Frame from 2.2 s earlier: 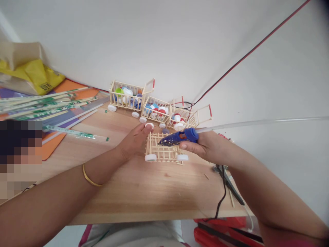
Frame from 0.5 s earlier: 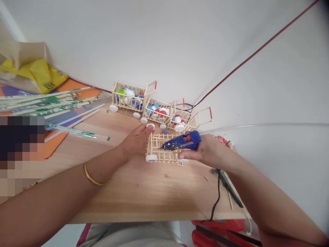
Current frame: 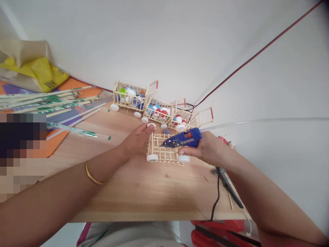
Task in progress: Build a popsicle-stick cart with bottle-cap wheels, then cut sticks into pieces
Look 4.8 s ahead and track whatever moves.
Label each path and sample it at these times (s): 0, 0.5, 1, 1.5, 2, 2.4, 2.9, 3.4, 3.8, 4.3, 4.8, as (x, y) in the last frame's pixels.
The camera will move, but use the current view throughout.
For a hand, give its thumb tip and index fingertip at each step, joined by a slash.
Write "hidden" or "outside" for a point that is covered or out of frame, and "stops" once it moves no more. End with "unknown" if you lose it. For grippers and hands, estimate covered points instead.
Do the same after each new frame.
blue hot glue gun: (185, 139) (187, 138) (191, 140) (254, 128) (225, 159) (213, 162) (215, 161) (218, 159) (222, 157) (231, 153) (231, 153)
left hand: (154, 125)/(156, 132) (154, 125)/(156, 131) (153, 125)/(156, 131) (152, 125)/(155, 131) (151, 124)/(154, 129) (149, 120)/(152, 125) (149, 120)/(151, 122) (148, 120)/(150, 121) (148, 121)/(150, 122) (148, 120)/(152, 122) (149, 121)/(153, 124)
right hand: (178, 152)/(176, 144) (179, 150)/(178, 142) (182, 153)/(181, 143) (235, 137)/(221, 137) (216, 166)/(216, 162) (211, 168)/(210, 158) (215, 162)/(214, 154) (196, 150)/(193, 136) (187, 145)/(185, 129) (192, 132)/(188, 121) (188, 131)/(182, 122)

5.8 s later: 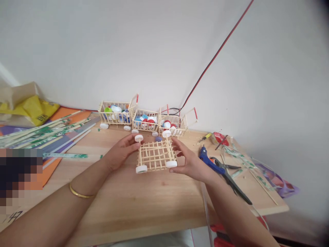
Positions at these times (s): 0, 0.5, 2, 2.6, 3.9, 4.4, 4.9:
left hand: (142, 143)/(143, 138) (143, 147)/(144, 142) (144, 150)/(148, 142) (144, 151)/(148, 141) (144, 152)/(146, 146) stops
right hand: (171, 170)/(172, 138) (174, 159)/(171, 136) (145, 141)/(143, 141) (141, 147)/(142, 147) (201, 164)/(202, 165) (190, 186)/(190, 189) (181, 198)/(185, 204)

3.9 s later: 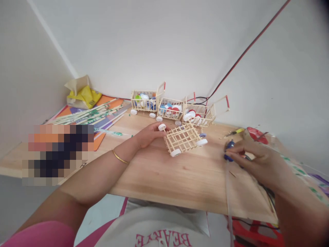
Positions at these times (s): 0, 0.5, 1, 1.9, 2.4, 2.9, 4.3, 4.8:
left hand: (168, 135)/(170, 130) (168, 135)/(169, 130) (168, 134)/(169, 130) (165, 127)/(167, 120) (165, 127)/(167, 121) (163, 133)/(166, 117) (176, 157)/(169, 119) (177, 155)/(173, 121)
right hand: (228, 152)/(228, 154) (213, 171)/(212, 175) (202, 179)/(206, 185) (219, 165)/(222, 164) (242, 183)/(238, 184) (209, 151)/(208, 144) (204, 154)/(205, 131) (205, 162)/(207, 132)

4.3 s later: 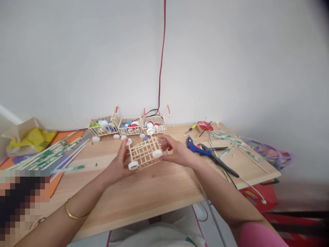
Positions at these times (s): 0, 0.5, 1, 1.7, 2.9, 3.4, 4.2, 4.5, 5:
empty wooden stick cart with white bottle-cap wheels: (145, 152) (146, 153) (147, 153) (145, 155) (146, 156) (146, 155) (145, 154) (144, 152) (138, 159)
left hand: (139, 170)/(126, 138) (139, 169)/(131, 139) (139, 170)/(132, 140) (136, 171)/(130, 143) (137, 173)/(135, 146) (137, 173)/(133, 145) (136, 172)/(134, 145) (133, 168)/(131, 142) (117, 160)/(127, 144)
right hand: (161, 159)/(158, 139) (164, 165)/(160, 139) (163, 165)/(156, 138) (162, 165)/(156, 138) (163, 165)/(157, 140) (163, 165)/(158, 138) (164, 171)/(159, 138) (166, 160)/(160, 137) (171, 143)/(173, 149)

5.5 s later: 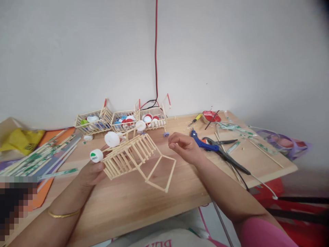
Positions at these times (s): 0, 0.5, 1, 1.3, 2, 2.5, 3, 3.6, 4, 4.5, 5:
empty wooden stick cart with white bottle-cap wheels: (130, 157) (135, 156) (137, 157) (136, 157) (135, 156) (137, 156) (138, 153) (142, 154) stops
left hand: (104, 162)/(119, 143) (116, 166)/(122, 140) (119, 168)/(123, 141) (119, 166)/(123, 140) (117, 164)/(122, 140) (120, 167)/(124, 141) (127, 168)/(124, 141) (132, 176)/(128, 143) (133, 177)/(131, 144) (134, 176)/(127, 142) unknown
right hand: (170, 145)/(173, 150) (160, 157)/(164, 151) (165, 146)/(166, 149) (186, 126)/(187, 130) (167, 144)/(165, 140) (166, 142)/(166, 144) (160, 166)/(157, 136) stops

